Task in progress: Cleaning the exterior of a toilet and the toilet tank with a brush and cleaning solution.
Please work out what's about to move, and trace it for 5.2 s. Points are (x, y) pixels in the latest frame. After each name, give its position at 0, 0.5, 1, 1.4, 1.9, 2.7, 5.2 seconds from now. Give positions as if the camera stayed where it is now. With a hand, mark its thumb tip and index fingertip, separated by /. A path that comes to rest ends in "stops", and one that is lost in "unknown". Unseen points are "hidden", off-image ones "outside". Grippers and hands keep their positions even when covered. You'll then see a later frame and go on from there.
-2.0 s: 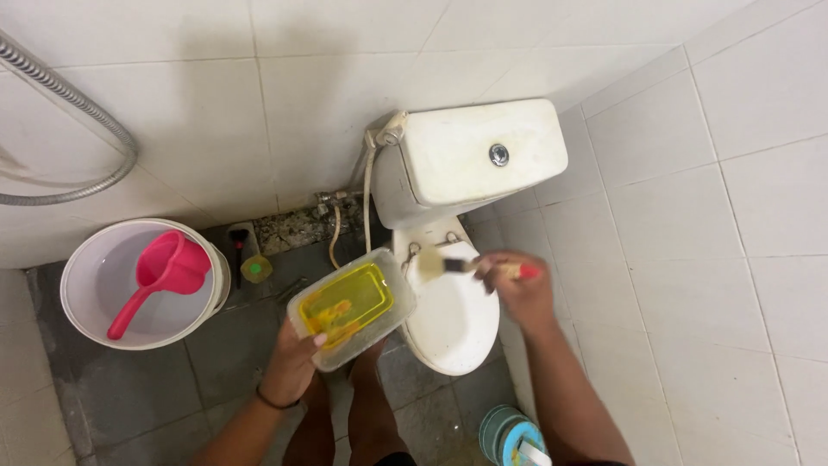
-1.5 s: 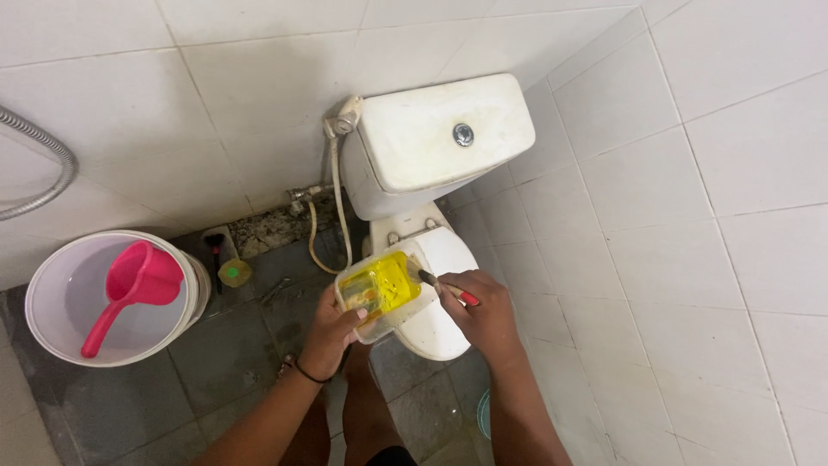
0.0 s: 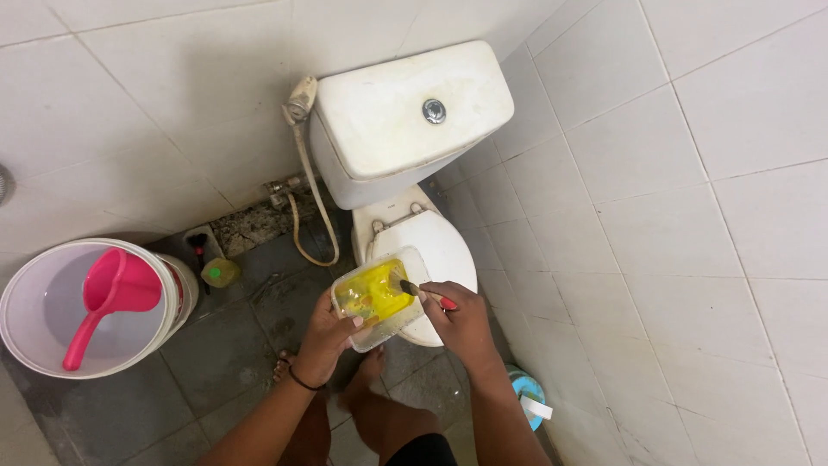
clear plastic tub of yellow solution: (379, 296) (384, 289) (375, 249) (370, 235) (371, 235) (416, 268) (441, 283)
wooden paintbrush with red tip: (422, 293) (426, 287) (421, 245) (410, 223) (421, 226) (442, 185) (406, 194)
left hand: (359, 318)/(352, 284) (364, 298)/(363, 273) (356, 247)/(363, 238) (348, 229)/(355, 225) (346, 231)/(352, 227) (404, 265)/(398, 254) unknown
right hand: (422, 295)/(422, 286) (431, 285)/(429, 279) (435, 245)/(427, 241) (419, 223)/(415, 221) (428, 226)/(423, 224) (442, 191)/(443, 183) (408, 195)/(410, 191)

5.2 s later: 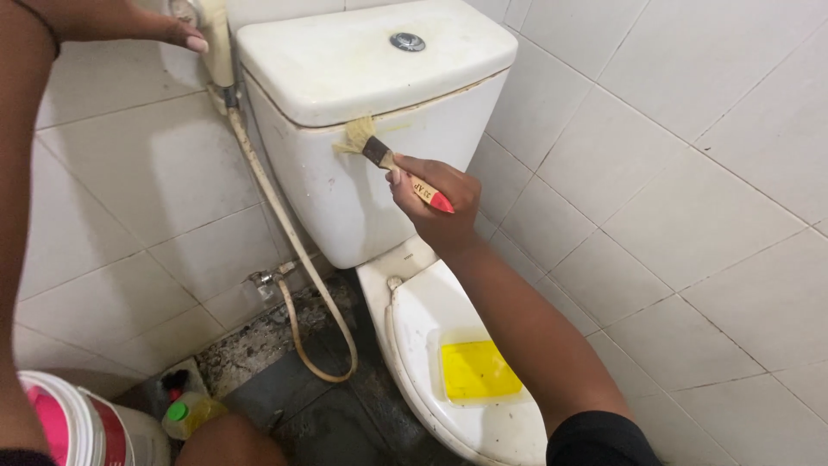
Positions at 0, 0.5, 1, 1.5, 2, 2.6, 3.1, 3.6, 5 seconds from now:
wooden paintbrush with red tip: (397, 168) (421, 161) (440, 156) (453, 159) (531, 128) (539, 109) (427, 148) (570, 99) (549, 112)
right hand: (400, 167)/(404, 161) (428, 165)/(428, 161) (442, 156)/(441, 148) (454, 163)/(454, 154) (532, 132)/(528, 126) (547, 106)/(540, 113) (428, 148)/(432, 142) (572, 95)/(564, 97) (550, 113)/(542, 117)

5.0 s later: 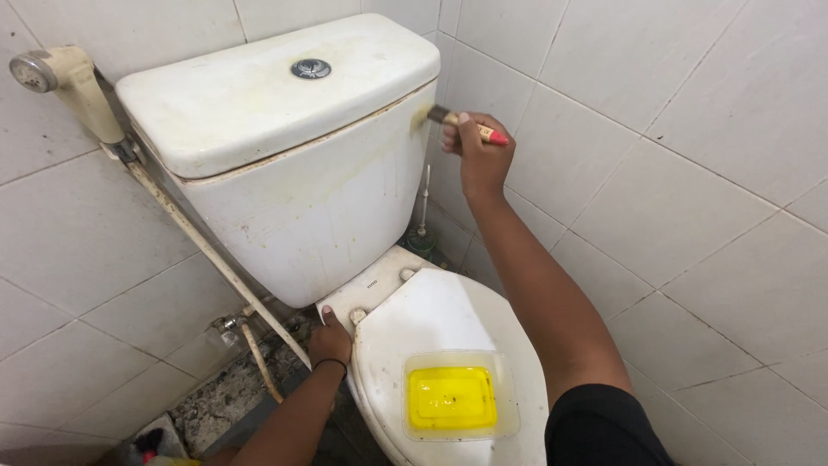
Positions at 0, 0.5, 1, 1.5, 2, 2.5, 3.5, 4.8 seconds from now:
wooden paintbrush with red tip: (461, 123) (438, 165) (412, 222) (406, 257) (381, 226) (365, 164) (361, 293) (348, 285)
left hand: (326, 306)/(341, 334) (328, 303)/(337, 329) (330, 304)/(339, 331) (331, 303)/(344, 330) (326, 302)/(340, 328) (326, 301)/(345, 330) (343, 296)/(356, 323) (348, 294)/(362, 321)
right hand: (462, 124)/(455, 129) (435, 167)/(432, 166) (411, 222)/(407, 215) (406, 257)/(399, 247) (384, 232)/(383, 226) (369, 183)/(362, 174) (377, 303)/(357, 296) (373, 298)/(357, 287)

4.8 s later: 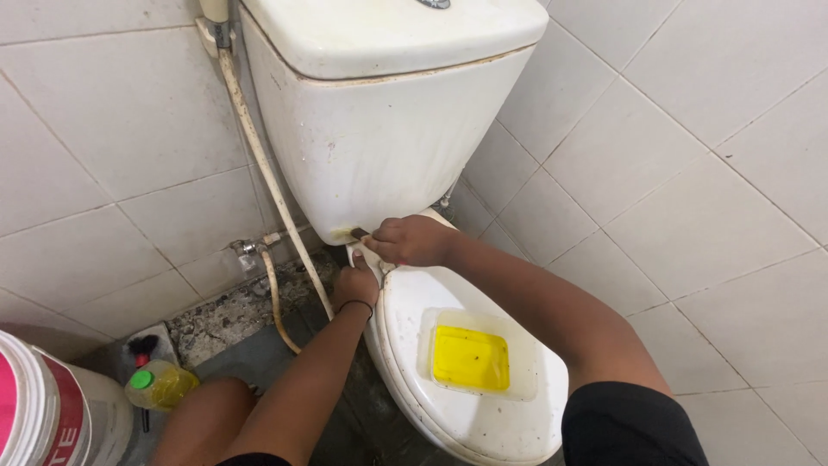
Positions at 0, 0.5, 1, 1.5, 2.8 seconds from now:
wooden paintbrush with red tip: (367, 239) (370, 248) (435, 223) (525, 331) (531, 348)
left hand: (358, 250)/(365, 279) (360, 252)/(368, 282) (360, 253)/(365, 282) (355, 250)/(360, 279) (367, 266)/(358, 279)
right hand: (390, 257)/(377, 243) (389, 263)/(377, 251) (425, 245)/(421, 239) (530, 326)/(522, 325) (537, 346)/(531, 339)

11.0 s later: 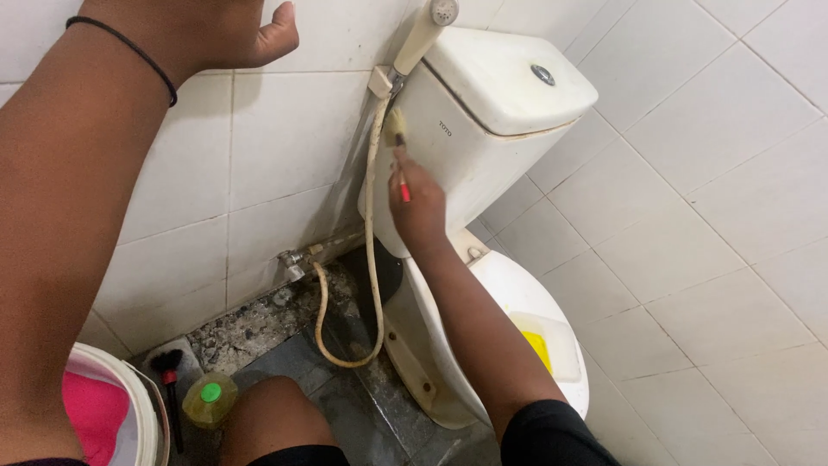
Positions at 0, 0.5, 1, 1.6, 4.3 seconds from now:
wooden paintbrush with red tip: (401, 158) (388, 196) (437, 183) (483, 187) (440, 190)
right hand: (385, 180)/(385, 165) (386, 192)/(387, 193) (433, 198)/(432, 183) (471, 203)/(466, 197) (438, 209)/(429, 198)

